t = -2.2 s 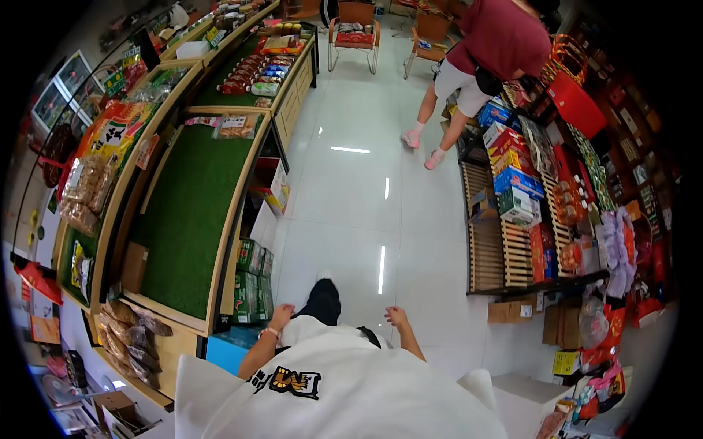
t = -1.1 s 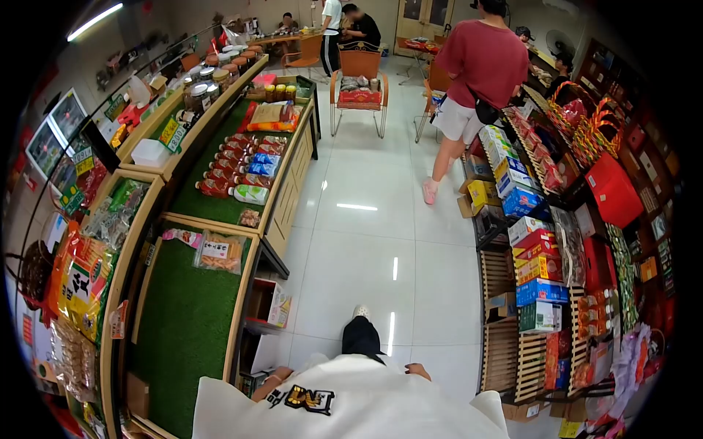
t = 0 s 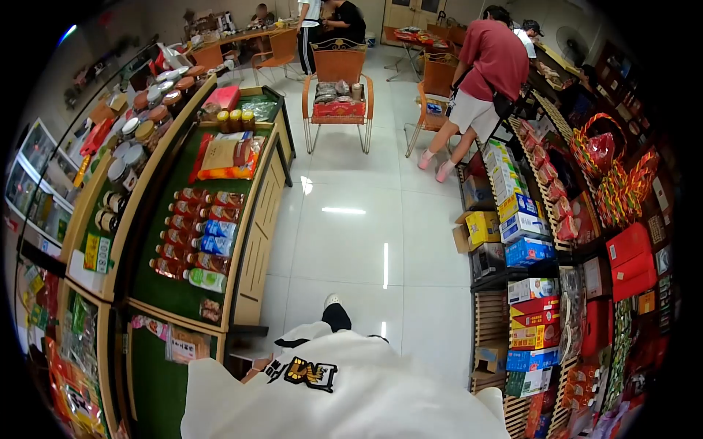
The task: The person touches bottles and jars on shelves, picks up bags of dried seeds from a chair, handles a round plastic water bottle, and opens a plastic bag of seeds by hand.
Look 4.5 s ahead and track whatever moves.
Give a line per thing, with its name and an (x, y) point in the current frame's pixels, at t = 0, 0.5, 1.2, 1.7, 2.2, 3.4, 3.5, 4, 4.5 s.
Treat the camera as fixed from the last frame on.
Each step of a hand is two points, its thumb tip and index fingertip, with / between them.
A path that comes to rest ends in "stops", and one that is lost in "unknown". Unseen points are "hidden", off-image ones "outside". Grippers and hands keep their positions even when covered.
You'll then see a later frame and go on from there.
clear zip bag of dark seeds: (343, 88) (343, 88) (343, 88) (343, 88) (343, 88) (343, 88) (342, 87) (344, 80) (317, 54)
left hand: (274, 361)/(272, 361) (312, 233)/(313, 236) (278, 210)/(274, 209) (379, 95)/(380, 78) (354, 65)/(351, 52) (337, 83)/(333, 84) (337, 87)/(332, 89) (345, 73)/(345, 75) (313, 43)/(316, 45)
right hand: (403, 360)/(403, 361) (384, 258)/(382, 258) (405, 195)/(412, 191) (353, 102)/(365, 97) (326, 63)/(334, 54) (339, 85)/(341, 88) (343, 87)/(344, 89) (351, 86)/(349, 84) (322, 57)/(315, 61)

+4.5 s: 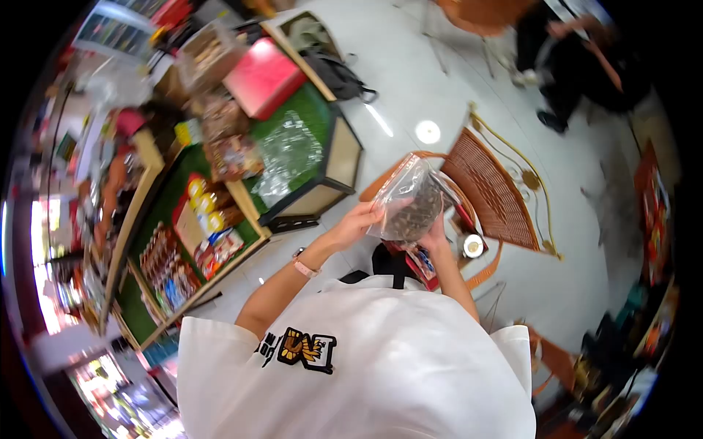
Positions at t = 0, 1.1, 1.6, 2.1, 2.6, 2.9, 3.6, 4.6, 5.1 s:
clear zip bag of dark seeds: (409, 205) hidden hidden (168, 374) (151, 407) (158, 414) (149, 416) stops

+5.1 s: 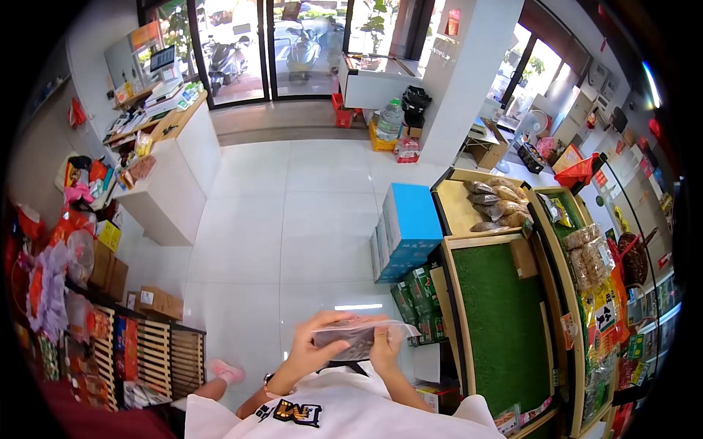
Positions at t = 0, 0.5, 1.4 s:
clear zip bag of dark seeds: (357, 338) (355, 201) (332, 125)
left hand: (349, 340)/(349, 319) (368, 204)/(361, 177) (346, 105)/(354, 109)
right hand: (381, 326)/(360, 327) (369, 194)/(358, 190) (329, 124)/(333, 118)

